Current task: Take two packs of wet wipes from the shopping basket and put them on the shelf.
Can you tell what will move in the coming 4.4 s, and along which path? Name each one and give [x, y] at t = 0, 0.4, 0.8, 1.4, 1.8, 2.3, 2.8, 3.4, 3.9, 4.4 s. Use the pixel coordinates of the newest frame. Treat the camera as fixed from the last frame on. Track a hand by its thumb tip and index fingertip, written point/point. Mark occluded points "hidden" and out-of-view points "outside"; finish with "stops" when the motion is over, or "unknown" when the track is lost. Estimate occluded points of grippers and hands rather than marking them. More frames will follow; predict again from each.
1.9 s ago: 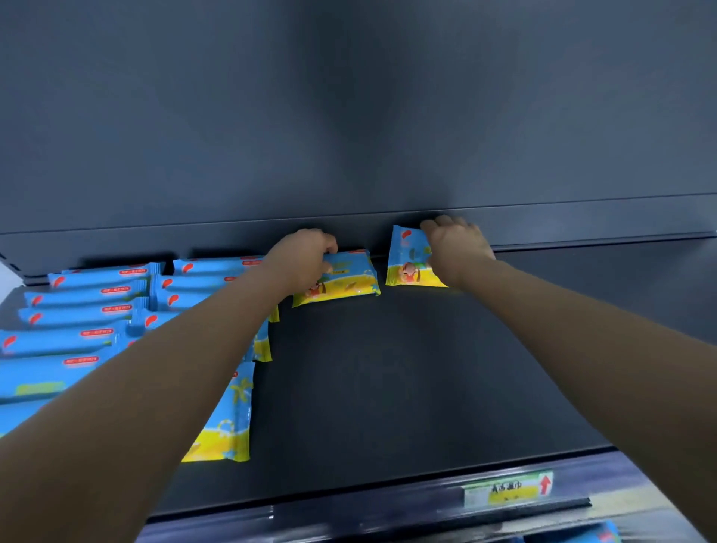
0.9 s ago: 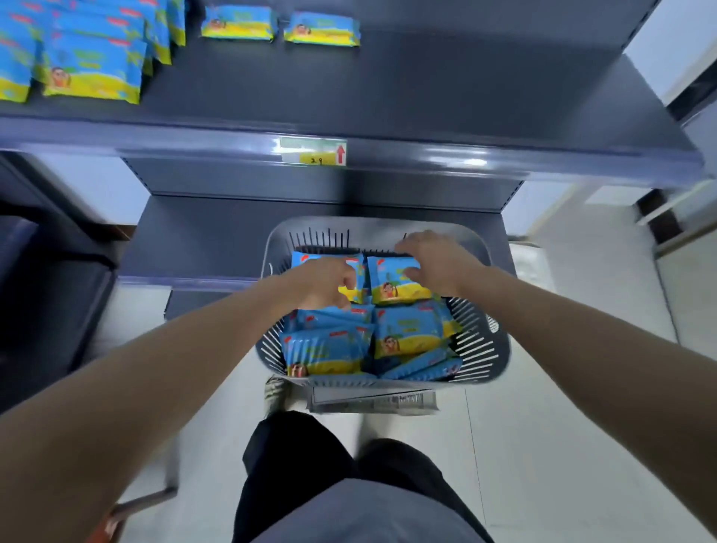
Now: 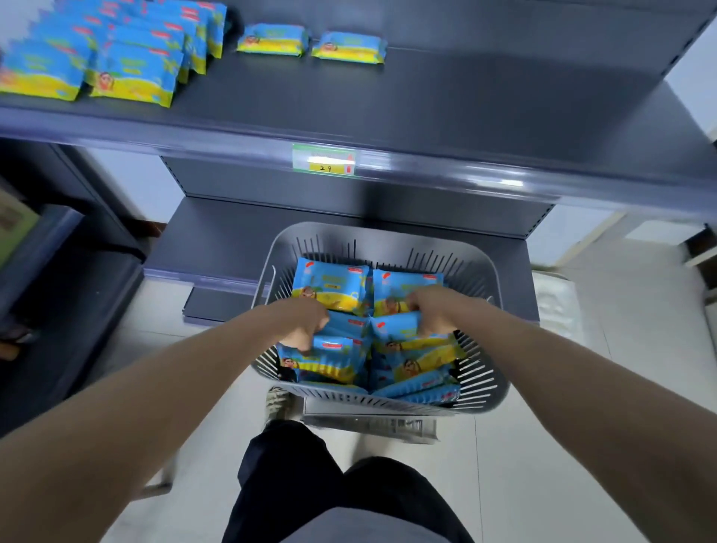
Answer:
blue and yellow wet wipes pack: [323, 356] [316, 175] [253, 48] [281, 54] [273, 37] stops
blue and yellow wet wipes pack: [410, 333] [389, 136] [355, 62] [356, 59] [355, 49] stops
blue and yellow wet wipes pack: hidden [327, 349] [327, 349] [327, 349] [327, 349] [327, 349] [327, 349] [325, 354] [325, 229] [258, 49]
blue and yellow wet wipes pack: [406, 290] [406, 290] [406, 290] [406, 290] [406, 290] [406, 290] [406, 290] [398, 294] [402, 219] [375, 59]
left hand: [304, 351]/[311, 335] [304, 162]/[307, 157] [248, 32]/[250, 12] [278, 34]/[285, 24] outside outside [337, 318]/[343, 287] [309, 349]/[315, 331] [299, 221]/[301, 202] [241, 40]/[245, 19]
right hand: [421, 334]/[414, 318] [405, 142]/[402, 123] [353, 46]/[353, 20] [360, 38]/[364, 16] outside [447, 5]/outside [412, 260]/[405, 232] [400, 306]/[406, 268] [401, 206]/[398, 194] [371, 27]/[369, 15]

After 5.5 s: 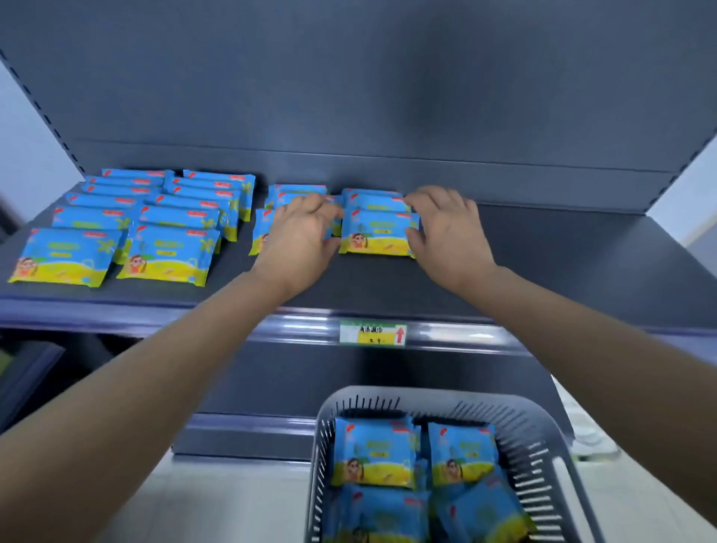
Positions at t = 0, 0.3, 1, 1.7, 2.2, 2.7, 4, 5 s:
blue and yellow wet wipes pack: [381, 515] [381, 515] [385, 520] [401, 481] [317, 285] [267, 243] [290, 238] [290, 238]
blue and yellow wet wipes pack: [484, 513] [484, 513] [484, 521] [492, 470] [423, 265] [370, 239] [370, 228] [370, 228]
blue and yellow wet wipes pack: [375, 452] [375, 452] [375, 452] [375, 452] [375, 452] [375, 452] [375, 452] [386, 463]
left hand: [336, 235]/[339, 208] [404, 371]/[400, 343] [394, 519]/[390, 477] [407, 499]/[404, 463] [315, 293]/[314, 268] [266, 242]/[269, 223] [412, 450]/[408, 408] [384, 472]/[379, 444]
right hand: [412, 227]/[408, 198] [457, 347]/[450, 317] [491, 505]/[476, 474] [508, 463]/[489, 449] [435, 261]/[427, 238] [384, 236]/[383, 216] [477, 423]/[467, 388] [473, 480]/[468, 443]

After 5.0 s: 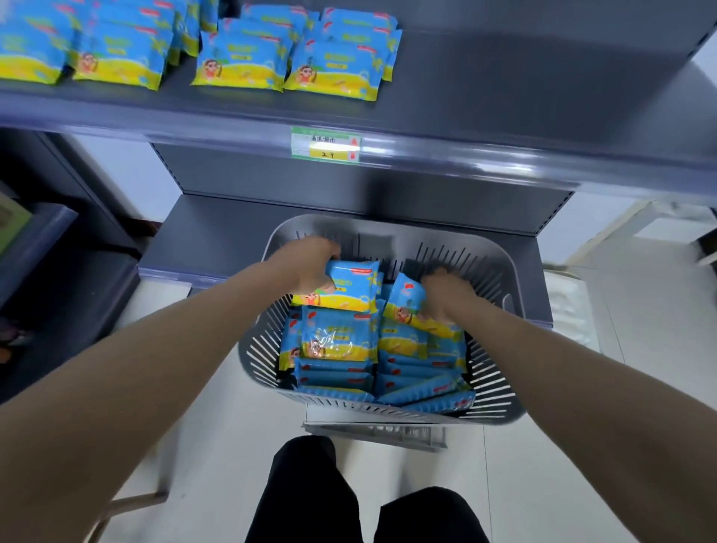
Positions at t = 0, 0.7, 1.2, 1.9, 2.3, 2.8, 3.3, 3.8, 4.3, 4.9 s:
blue and yellow wet wipes pack: [338, 286] [241, 45] [231, 62] [242, 51] [217, 71] stops
blue and yellow wet wipes pack: [421, 307] [346, 48] [336, 82] [326, 75] [331, 51] stops
blue and yellow wet wipes pack: hidden [335, 283] [335, 283] [335, 283] [335, 283] [335, 283] [338, 286] [317, 264] [325, 96] [230, 58]
blue and yellow wet wipes pack: hidden hidden hidden hidden hidden hidden hidden [348, 296] [418, 150] [339, 71]
left hand: [330, 284]/[330, 264] [219, 43]/[213, 14] [213, 48]/[212, 24] [225, 58]/outside [272, 85]/[271, 43] [336, 282]/[336, 246] [328, 293]/[324, 264] [301, 267]/[297, 243] [309, 100]/[304, 67] [209, 48]/[208, 26]
right hand: [423, 313]/[426, 286] [364, 33]/[361, 9] [309, 68]/[327, 29] [338, 27]/outside [351, 90]/[351, 57] [418, 275]/[412, 248] [383, 316]/[383, 291] [362, 336]/[372, 320] [439, 124]/[423, 112] [360, 55]/[357, 37]

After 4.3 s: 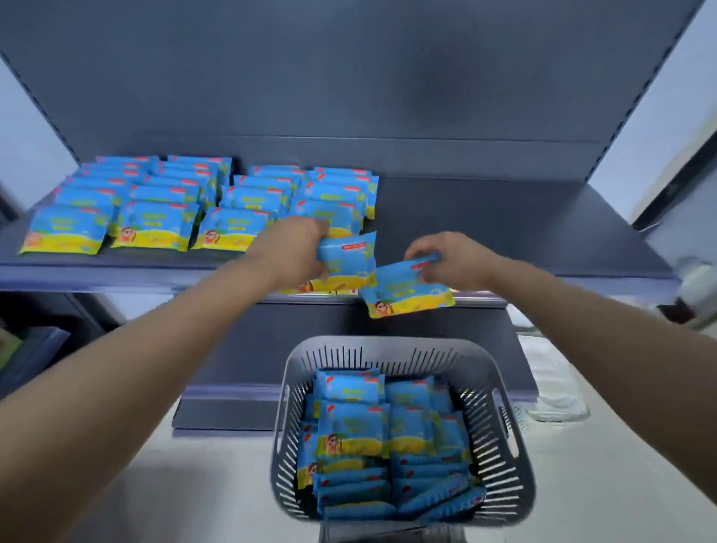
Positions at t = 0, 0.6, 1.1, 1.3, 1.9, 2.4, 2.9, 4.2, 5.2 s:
blue and yellow wet wipes pack: [336, 264] [251, 227] [257, 217] [259, 219] [246, 234] stops
blue and yellow wet wipes pack: [407, 288] [336, 226] [327, 211] [323, 219] [331, 231] stops
blue and yellow wet wipes pack: [351, 389] [351, 389] [351, 389] [351, 389] [351, 389] [352, 385] [349, 408] [402, 181] [411, 178]
blue and yellow wet wipes pack: [410, 430] [410, 430] [410, 430] [410, 430] [410, 430] [410, 430] [419, 427] [475, 178] [464, 180]
left hand: [325, 272]/[319, 248] [237, 225]/[235, 208] [250, 216]/[246, 187] [251, 218]/[242, 181] [339, 337]/[341, 318] [347, 428]/[346, 395] [336, 420]/[337, 398] [405, 175]/[398, 156] [447, 142]/[447, 115]
right hand: [422, 275]/[408, 265] [353, 219]/[350, 207] [345, 201]/[349, 178] [344, 204]/[345, 182] [375, 321]/[372, 301] [419, 400]/[418, 373] [414, 427]/[416, 405] [487, 176]/[485, 165] [489, 140]/[494, 110]

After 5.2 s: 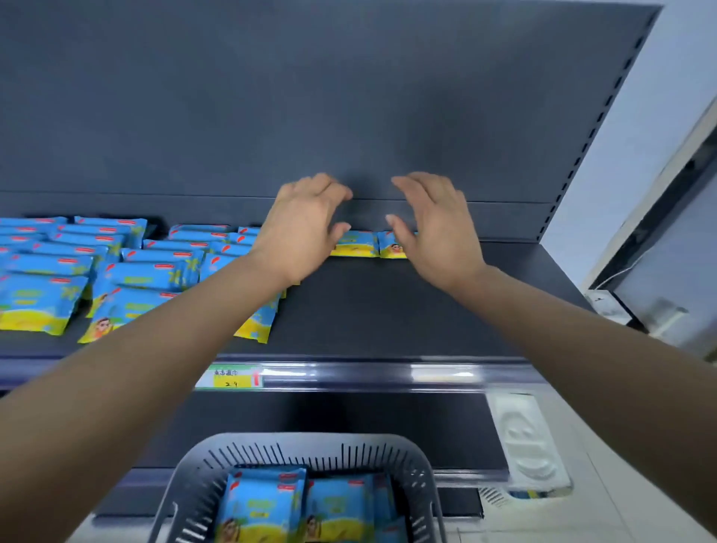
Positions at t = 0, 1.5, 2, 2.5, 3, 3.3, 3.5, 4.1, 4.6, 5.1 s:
blue and yellow wet wipes pack: [260, 509] [264, 505] [277, 500] [339, 277] [339, 255] [340, 254] [348, 244] stops
blue and yellow wet wipes pack: [338, 509] [334, 511] [354, 502] [424, 260] [415, 254] [412, 253] [407, 248] stops
left hand: [347, 220]/[348, 189] [239, 526]/[250, 474] [258, 507]/[261, 485] [319, 290]/[313, 271] [335, 243]/[330, 223] [337, 243]/[334, 221] [341, 235]/[343, 214] [294, 410]/[295, 373] outside/[246, 522] outside/[243, 534]
right hand: [394, 218]/[400, 185] [335, 526]/[347, 474] [349, 500]/[347, 469] [434, 262]/[436, 242] [421, 252]/[422, 232] [423, 241]/[418, 224] [416, 232]/[415, 211] [349, 387]/[355, 353] outside/[340, 500] outside/[376, 532]

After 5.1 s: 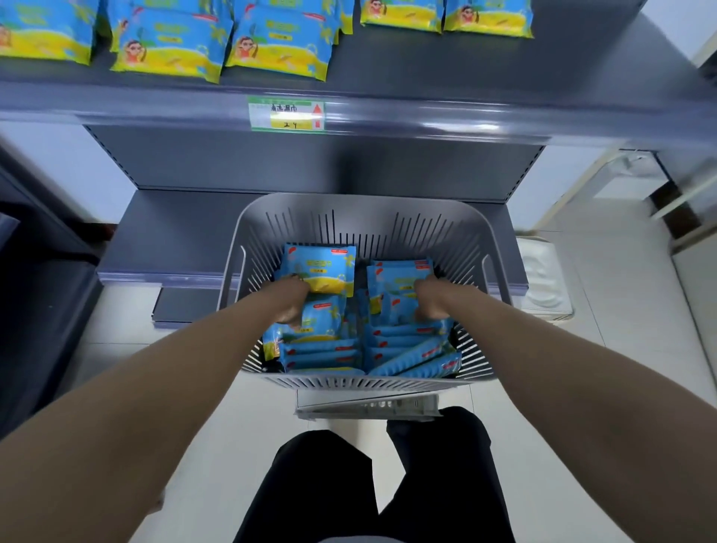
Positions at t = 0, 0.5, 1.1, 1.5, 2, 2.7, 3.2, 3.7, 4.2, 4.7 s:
blue and yellow wet wipes pack: [307, 320] [316, 280] outside [389, 19] [398, 14] stops
blue and yellow wet wipes pack: [410, 308] [422, 251] outside [485, 13] [481, 7] [483, 17] stops
blue and yellow wet wipes pack: hidden [305, 325] [305, 325] [305, 325] [305, 325] [305, 325] [305, 325] [302, 327] [324, 279] [415, 30]
blue and yellow wet wipes pack: hidden hidden hidden hidden hidden [400, 319] [400, 319] [400, 321] [407, 279] [523, 18]
left hand: [294, 328]/[304, 295] [309, 274]/[315, 261] outside outside outside [347, 204]/[350, 179] [305, 327]/[307, 306] [289, 333]/[300, 320] [327, 266]/[327, 261] [408, 4]/outside
right hand: [416, 311]/[423, 297] [436, 233]/[423, 227] outside outside outside [407, 189]/[401, 159] [406, 315]/[399, 292] [418, 320]/[421, 320] [429, 261]/[420, 263] outside

